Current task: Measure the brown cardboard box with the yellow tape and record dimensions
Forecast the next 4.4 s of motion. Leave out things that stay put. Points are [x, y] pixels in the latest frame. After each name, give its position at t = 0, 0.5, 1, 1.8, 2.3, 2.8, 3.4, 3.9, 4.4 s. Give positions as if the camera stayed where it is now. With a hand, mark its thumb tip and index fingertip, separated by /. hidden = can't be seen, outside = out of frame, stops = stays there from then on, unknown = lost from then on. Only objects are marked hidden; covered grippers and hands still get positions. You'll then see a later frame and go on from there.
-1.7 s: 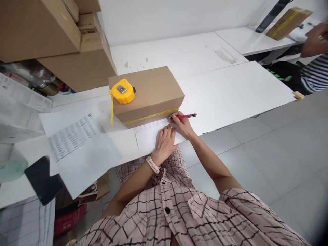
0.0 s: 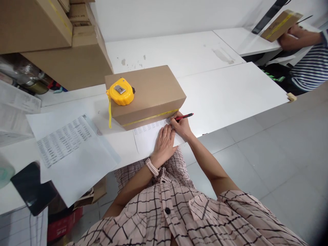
yellow tape measure: [121, 92] [121, 92] [121, 92] [121, 92] [121, 92] [121, 92] [121, 91] [133, 96] [113, 94]
red and black pen: [181, 118] [183, 117] [182, 117] [183, 117] [182, 117] [185, 120] [176, 123] stops
left hand: [177, 145]/[174, 129] [177, 144]/[173, 129] [177, 144]/[173, 129] [177, 144]/[174, 129] [177, 144]/[174, 129] [177, 144]/[175, 130] [135, 107]/[119, 88] [136, 93]/[125, 82] [103, 87]/[105, 85]
right hand: [171, 118]/[175, 121] [172, 118]/[176, 121] [172, 118]/[176, 121] [173, 118]/[177, 121] [173, 118]/[176, 121] [177, 115]/[179, 118] [184, 119]/[180, 111] [190, 104]/[184, 100] [168, 62]/[172, 67]

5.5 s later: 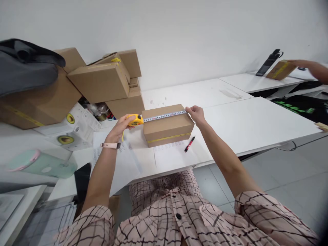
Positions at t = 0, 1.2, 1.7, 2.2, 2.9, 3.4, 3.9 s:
yellow tape measure: [135, 120] [172, 143] [144, 143] [150, 142] [173, 161] [165, 167] [136, 143]
brown cardboard box with yellow tape: [167, 125] [167, 125] [165, 125] [161, 122] [160, 123] [160, 124] [160, 118]
left hand: [136, 117]/[137, 117] [173, 139]/[174, 139] [148, 141]/[143, 136] [158, 143]/[150, 134] [179, 163]/[173, 154] [170, 172]/[166, 156] [140, 143]/[136, 136]
right hand: [185, 106]/[190, 111] [166, 98]/[166, 103] [188, 114]/[186, 112] [175, 103]/[170, 105] [173, 107]/[163, 105] [175, 107]/[168, 100] [180, 116]/[183, 106]

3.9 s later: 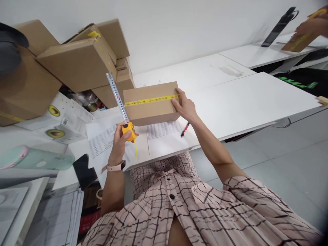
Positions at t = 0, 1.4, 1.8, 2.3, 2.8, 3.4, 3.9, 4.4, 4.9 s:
yellow tape measure: [129, 132] [164, 169] [164, 159] [138, 100] [143, 102] stops
red and black pen: [185, 129] [185, 129] [185, 129] [186, 128] [191, 126] [195, 131] [183, 141] [172, 138] [165, 136]
left hand: [131, 132]/[127, 125] [170, 178]/[170, 161] [168, 168]/[161, 143] [145, 108]/[136, 92] [159, 145]/[156, 136] [170, 153]/[165, 141] stops
right hand: [173, 99]/[177, 88] [193, 121]/[197, 114] [178, 133]/[176, 134] [183, 126]/[184, 123] [189, 128]/[190, 121] [194, 127]/[194, 126] [180, 147]/[181, 138] unknown

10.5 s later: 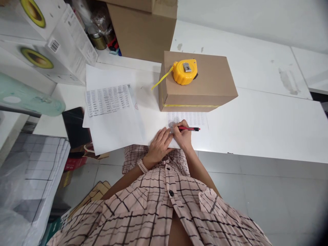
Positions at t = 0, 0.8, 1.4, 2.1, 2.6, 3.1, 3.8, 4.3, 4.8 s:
yellow tape measure: [185, 72] [185, 72] [209, 109] [138, 66] [149, 66] [147, 62] [150, 63] [202, 134] [205, 115]
red and black pen: [187, 128] [213, 133] stops
left hand: [175, 148]/[173, 134] [182, 98]/[180, 81] [223, 102]/[213, 89] [144, 51]/[141, 56] [157, 50]/[153, 57] [157, 46]/[154, 54] [160, 51]/[156, 54] [211, 126]/[204, 124] [215, 100]/[209, 106]
right hand: [174, 125]/[178, 129] [210, 130]/[207, 120] [249, 115]/[223, 108] [245, 69]/[250, 69] [225, 73]/[222, 77] [224, 75]/[222, 77] [229, 72]/[228, 75] [209, 46]/[205, 49] [213, 39]/[197, 48]

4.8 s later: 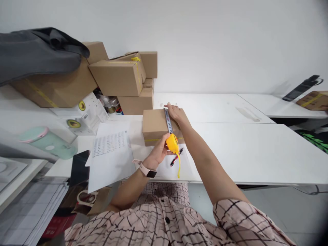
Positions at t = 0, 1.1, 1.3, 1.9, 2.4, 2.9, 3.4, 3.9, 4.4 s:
yellow tape measure: [173, 143] [143, 137] [141, 127] [170, 155] [173, 159] [172, 159] [161, 173] [161, 173] [164, 175]
brown cardboard box with yellow tape: [161, 126] [168, 128] [167, 127] [164, 120] [164, 119] [164, 120] [164, 127] stops
left hand: [171, 133]/[174, 137] [142, 133]/[141, 130] [140, 121]/[139, 119] [171, 151]/[168, 146] [174, 156]/[172, 152] [173, 157]/[171, 151] [162, 175]/[160, 164] [163, 178]/[161, 165] [166, 184]/[159, 159]
right hand: [168, 104]/[165, 107] [190, 114]/[187, 113] [185, 107]/[185, 109] [177, 98]/[175, 108] [172, 100]/[174, 107] [171, 101]/[175, 107] [173, 113]/[176, 115] [180, 130]/[176, 128] [175, 158]/[172, 164]

